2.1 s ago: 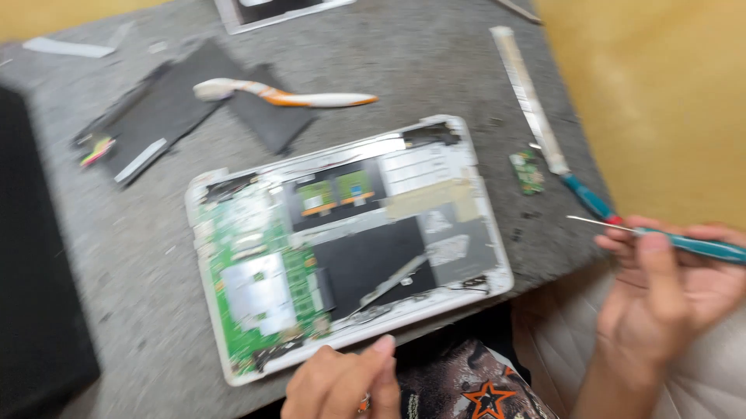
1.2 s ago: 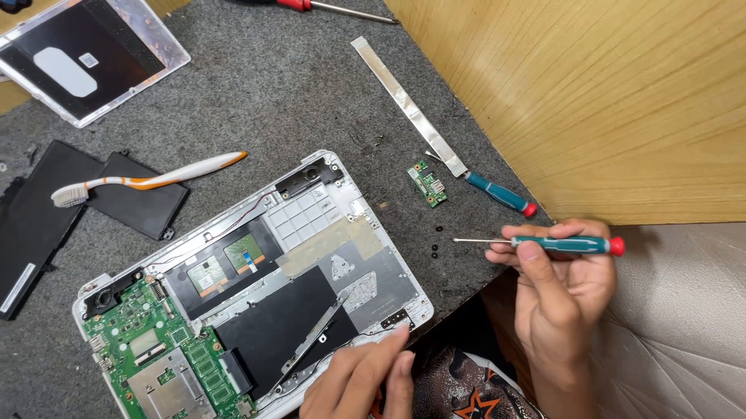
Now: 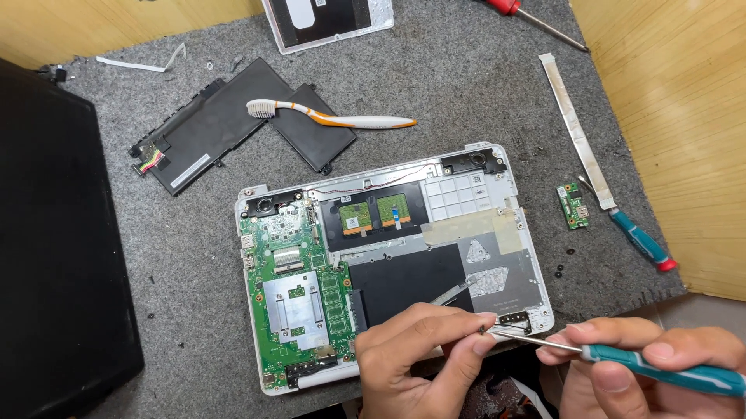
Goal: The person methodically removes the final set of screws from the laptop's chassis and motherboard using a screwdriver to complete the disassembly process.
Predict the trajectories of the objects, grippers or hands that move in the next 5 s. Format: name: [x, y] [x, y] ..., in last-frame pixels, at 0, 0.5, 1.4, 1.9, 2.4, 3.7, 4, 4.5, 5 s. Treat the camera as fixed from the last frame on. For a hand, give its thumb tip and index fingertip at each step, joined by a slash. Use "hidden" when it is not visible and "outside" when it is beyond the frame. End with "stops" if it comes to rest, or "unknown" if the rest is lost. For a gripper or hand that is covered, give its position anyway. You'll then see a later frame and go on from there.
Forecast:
teal precision screwdriver with red cap: [629, 362] [621, 364] [601, 345] [559, 307] [547, 265] [256, 162] [243, 171] [233, 168] [229, 169]
tiny black screw: [483, 331] [481, 331] hidden hidden [470, 302] [234, 209] [225, 217] stops
left hand: [490, 329]/[489, 318] [488, 332]/[485, 319] [459, 328]/[461, 316] [421, 328]/[415, 309] [310, 306]/[307, 300] [273, 280]/[228, 237] stops
right hand: [611, 364]/[660, 355] [604, 360]/[648, 355] [607, 353]/[634, 335] [540, 310]/[569, 289] [545, 274]/[551, 248] [236, 187]/[245, 160] [226, 192]/[229, 173] [214, 189]/[215, 171] [213, 194]/[211, 177]

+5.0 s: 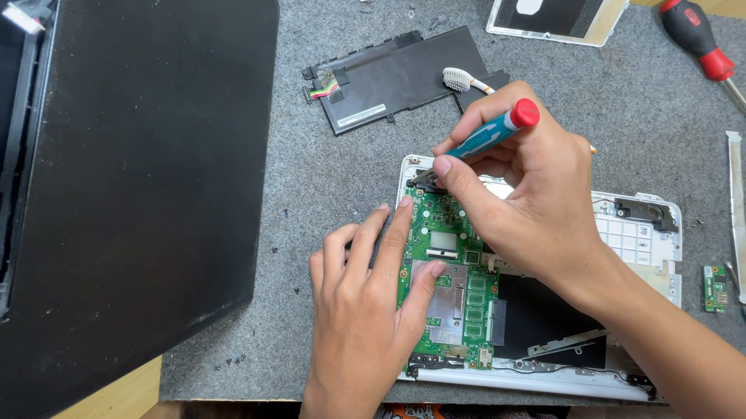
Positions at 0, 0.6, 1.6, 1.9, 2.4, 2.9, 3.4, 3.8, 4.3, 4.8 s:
teal precision screwdriver with red cap: [480, 140] [470, 173] [464, 157] hidden hidden hidden hidden hidden hidden hidden
left hand: [440, 264]/[409, 205] [439, 265]/[409, 205] [508, 184]/[534, 126] [469, 145]/[521, 151] [483, 147]/[534, 134] [478, 147]/[527, 126] [458, 142]/[509, 113] [472, 147]/[508, 118] [466, 142]/[501, 118] [464, 130]/[502, 105]
right hand: [438, 157]/[459, 141] [441, 181]/[446, 173] [443, 172]/[463, 170] [467, 171]/[454, 160] [473, 157]/[510, 163] [465, 153]/[488, 161] [445, 157]/[460, 149] [457, 161]/[450, 153] [453, 149]/[454, 159] [446, 138]/[482, 137]

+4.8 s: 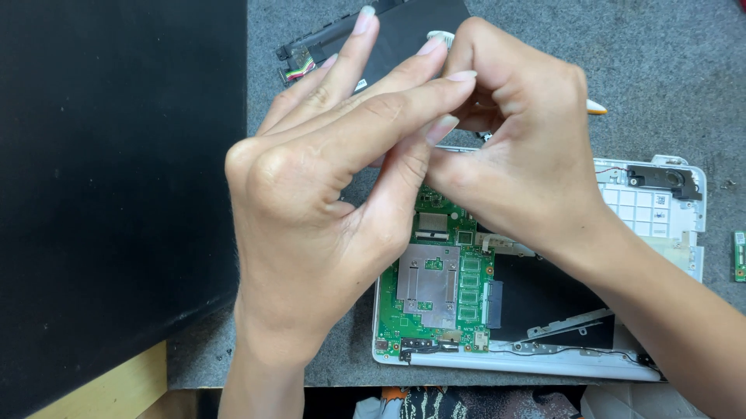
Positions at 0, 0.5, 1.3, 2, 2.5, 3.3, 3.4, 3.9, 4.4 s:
teal precision screwdriver with red cap: hidden hidden hidden [465, 68] outside outside outside outside outside
left hand: [422, 113]/[456, 82] [434, 116]/[467, 87] [421, 112]/[446, 79] [471, 128]/[454, 19] [500, 157]/[514, 75] [473, 169]/[485, 117] [473, 171]/[484, 120] [492, 180]/[503, 171] [496, 181]/[504, 174]
right hand: [415, 120]/[450, 118] [401, 141]/[392, 116] [396, 141]/[387, 119] [428, 106]/[430, 74] outside outside outside outside outside

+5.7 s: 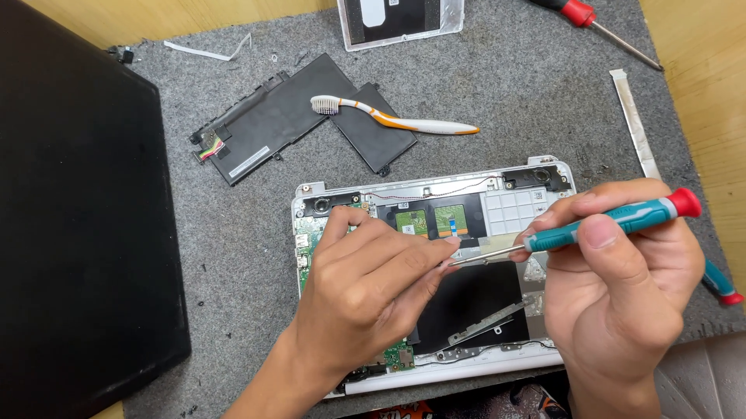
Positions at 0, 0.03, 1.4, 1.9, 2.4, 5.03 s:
teal precision screwdriver with red cap: [586, 229] [588, 231] [576, 253] [577, 259] [575, 260] [380, 161]
left hand: [446, 256]/[451, 249] [443, 254]/[449, 247] [445, 262]/[438, 251] [442, 257]/[434, 251] [437, 255]/[431, 253] unknown
right hand: [596, 226]/[582, 210] [600, 227]/[587, 211] [576, 255]/[572, 238] [573, 262]/[573, 243] [569, 260]/[573, 242] [343, 176]/[368, 188]

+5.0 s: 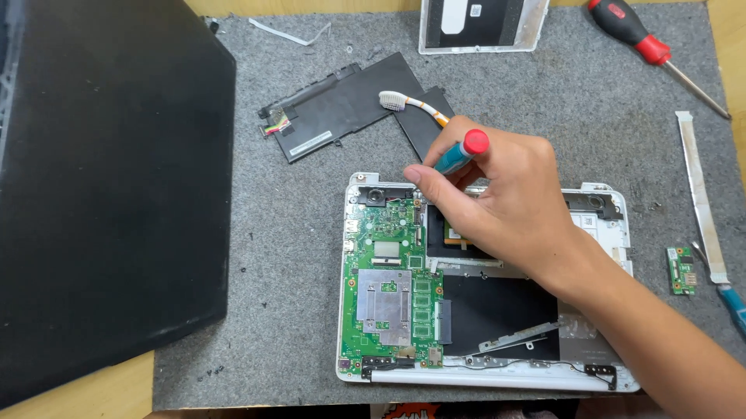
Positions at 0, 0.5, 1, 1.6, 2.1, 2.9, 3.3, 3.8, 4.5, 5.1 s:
teal precision screwdriver with red cap: [451, 159] [448, 167] [429, 150] [439, 149] [440, 149] [427, 154] [435, 146] [433, 153] [414, 152] [442, 147]
right hand: [412, 168]/[434, 183] [436, 185]/[429, 182] [398, 178]/[441, 170] [425, 163]/[422, 161] [438, 168]/[454, 155] [424, 170]/[427, 183] [426, 170]/[431, 166] [431, 170]/[425, 165] [421, 164]/[406, 162] [439, 161]/[451, 164]

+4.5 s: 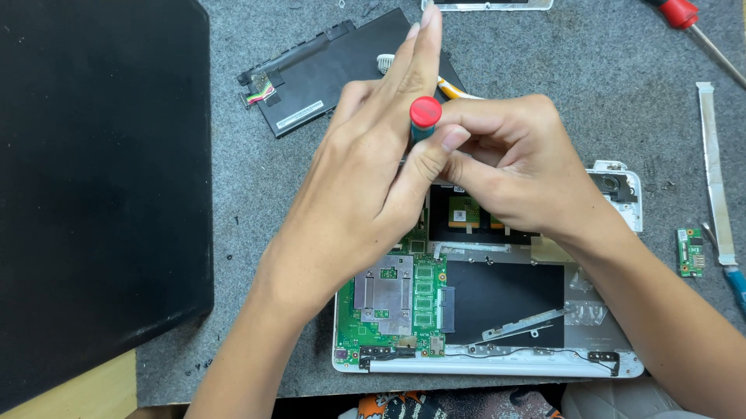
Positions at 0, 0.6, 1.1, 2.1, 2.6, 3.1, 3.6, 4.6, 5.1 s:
teal precision screwdriver with red cap: [421, 130] [453, 125] [439, 123] [432, 120] [421, 128] [421, 135] outside outside outside
left hand: [458, 129]/[436, 21] [473, 131]/[474, 87] [474, 139]/[464, 60] [460, 127]/[466, 76] [456, 131]/[469, 41] [479, 156]/[470, 77] [370, 68]/[382, 45] [461, 138]/[468, 140] [672, 315]/[703, 263]
right hand: [427, 144]/[410, 141] [447, 141]/[462, 144] [424, 141]/[466, 142] [428, 142]/[414, 145] [425, 158]/[403, 130] [405, 153]/[434, 144] outside outside outside

